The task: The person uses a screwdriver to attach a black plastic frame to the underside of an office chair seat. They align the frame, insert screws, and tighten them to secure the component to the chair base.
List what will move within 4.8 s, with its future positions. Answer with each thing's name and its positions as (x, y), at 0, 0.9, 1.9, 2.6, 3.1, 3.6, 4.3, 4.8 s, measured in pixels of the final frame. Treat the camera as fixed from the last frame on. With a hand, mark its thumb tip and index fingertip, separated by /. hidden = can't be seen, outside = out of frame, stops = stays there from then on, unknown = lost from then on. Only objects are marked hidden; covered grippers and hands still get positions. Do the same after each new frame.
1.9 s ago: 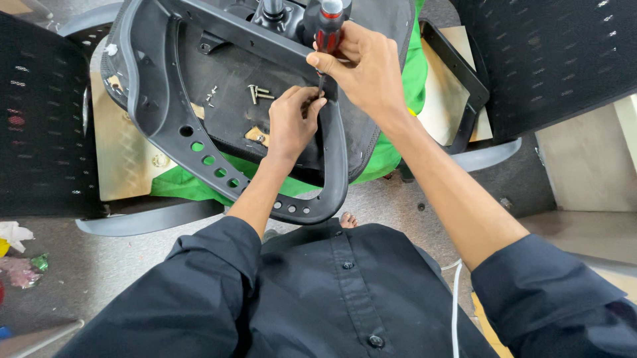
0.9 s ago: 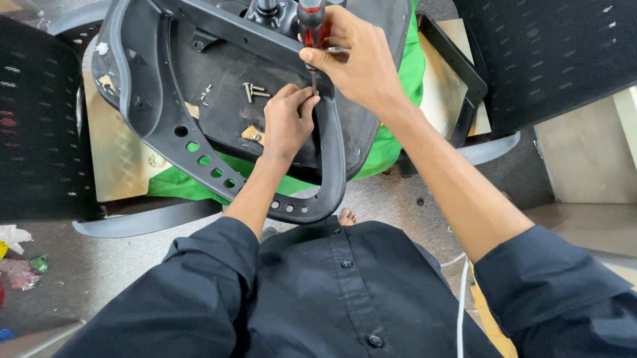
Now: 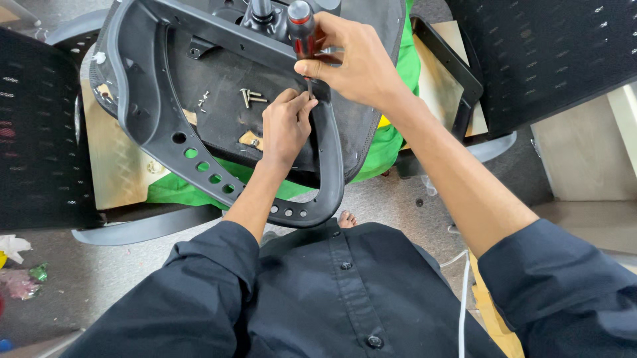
red and black screwdriver: (305, 43) (320, 40) (315, 38) (318, 38) (313, 39) (324, 43) (319, 38) (317, 37)
right hand: (299, 69)/(307, 40) (298, 56)/(304, 26) (306, 56)/(311, 15) (300, 58)/(324, 20) (296, 64)/(309, 30) (296, 57)/(307, 38) (293, 62)/(313, 36) (308, 58)/(308, 19)

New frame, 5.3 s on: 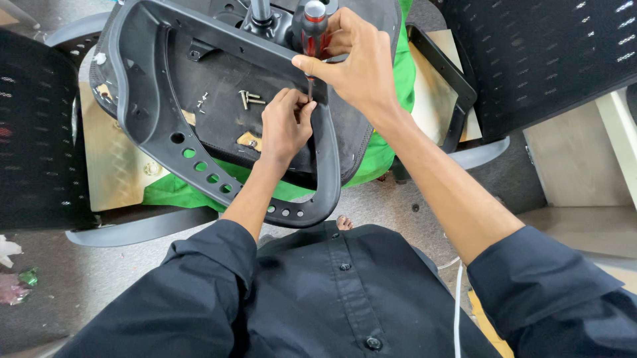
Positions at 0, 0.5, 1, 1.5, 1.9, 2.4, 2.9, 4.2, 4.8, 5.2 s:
red and black screwdriver: (313, 44) (319, 49) (318, 44) (327, 41) (318, 40) (321, 42) (315, 42) (313, 41) (308, 44) (306, 48)
right hand: (298, 63)/(321, 38) (298, 66)/(301, 41) (295, 67)/(311, 40) (300, 64)/(316, 36) (300, 63)/(315, 34) (295, 63)/(323, 40) (296, 63)/(305, 41) (294, 65)/(316, 45) (293, 70)/(303, 55) (295, 75)/(297, 58)

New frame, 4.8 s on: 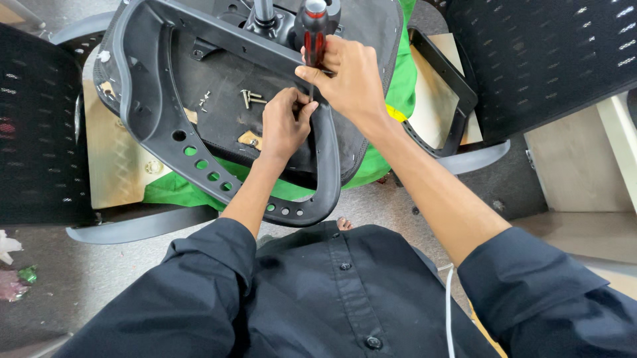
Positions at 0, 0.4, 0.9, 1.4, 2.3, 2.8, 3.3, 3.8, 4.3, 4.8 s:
red and black screwdriver: (314, 46) (312, 50) (317, 44) (311, 51) (327, 56) (355, 54) (351, 88) (343, 113) (343, 115) (353, 116)
left hand: (315, 103)/(303, 104) (316, 104)/(303, 105) (316, 103)/(304, 103) (315, 104)/(304, 104) (323, 118)/(306, 101) (324, 111)/(310, 99) (242, 102)/(239, 97) (215, 104)/(209, 106) (212, 107)/(210, 107) (239, 114)/(236, 105)
right hand: (298, 71)/(308, 57) (300, 76)/(303, 59) (300, 69)/(310, 55) (300, 73)/(298, 49) (296, 75)/(325, 53) (320, 68)/(347, 58) (335, 82)/(347, 76) (326, 109)/(335, 108) (328, 109)/(337, 108) (361, 105)/(352, 102)

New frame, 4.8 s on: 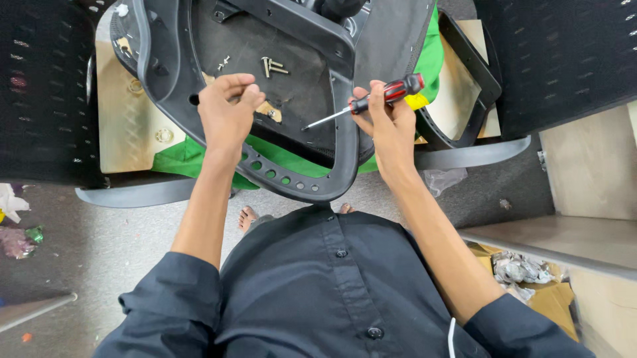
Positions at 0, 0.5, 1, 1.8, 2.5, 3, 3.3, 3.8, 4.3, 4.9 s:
red and black screwdriver: (370, 100) (410, 97) (409, 96) (415, 94) (398, 68) (379, 67) (369, 64) (353, 66) (344, 65) (347, 67)
small metal screw: hidden (319, 114) (323, 114) (327, 111) (340, 124) (337, 124) (337, 125) (336, 125) (335, 126) hidden
left hand: (253, 90)/(251, 80) (311, 116)/(315, 108) (315, 116)/(320, 108) (320, 116)/(319, 99) (333, 140)/(330, 128) (336, 141)/(331, 130) (335, 142)/(330, 130) (347, 113)/(339, 98) (341, 109)/(340, 103) (339, 100)/(339, 84)
right hand: (380, 89)/(370, 86) (430, 86)/(418, 80) (426, 85)/(414, 81) (431, 89)/(432, 76) (384, 70)/(394, 53) (359, 75)/(374, 56) (345, 85)/(371, 56) (321, 86)/(359, 64) (336, 95)/(335, 64) (325, 95)/(359, 77)

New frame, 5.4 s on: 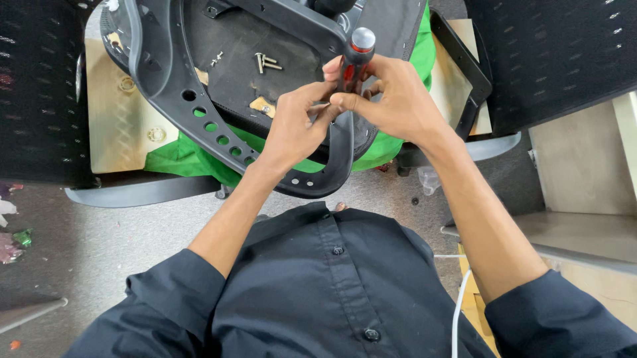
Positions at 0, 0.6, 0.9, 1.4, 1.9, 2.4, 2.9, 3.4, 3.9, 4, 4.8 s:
red and black screwdriver: (351, 73) (343, 79) (340, 73) (350, 71) (346, 70) (332, 60) (322, 65) (344, 67) (336, 68) (336, 66) (351, 64)
left hand: (339, 105)/(344, 85) (340, 106)/(329, 87) (333, 106)/(331, 82) (326, 112)/(326, 97) (335, 147)/(324, 135) (334, 142)/(331, 136) (333, 137)/(331, 137) (335, 137)/(331, 135) (338, 138)/(334, 135) stops
right hand: (334, 103)/(331, 69) (317, 105)/(347, 77) (325, 103)/(332, 68) (327, 103)/(351, 74) (325, 92)/(343, 69) (316, 83)/(316, 58) (300, 99)/(322, 63) (310, 82)/(337, 76) (321, 96)/(309, 70) (326, 97)/(309, 61) (316, 85)/(348, 68)

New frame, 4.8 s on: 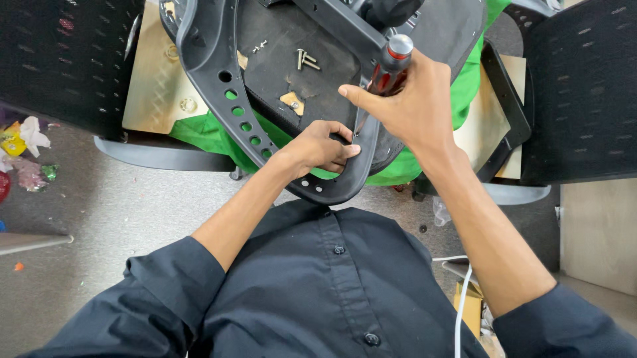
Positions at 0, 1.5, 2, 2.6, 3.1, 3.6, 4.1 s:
red and black screwdriver: (385, 78) (361, 84) (364, 84) (364, 83) (378, 85) (371, 84) (359, 87)
right hand: (345, 90)/(381, 81) (381, 41)/(349, 59) (365, 45)/(360, 89) (378, 28)/(356, 69) (384, 38)/(383, 84) (385, 29)/(372, 65) (372, 44)/(351, 76)

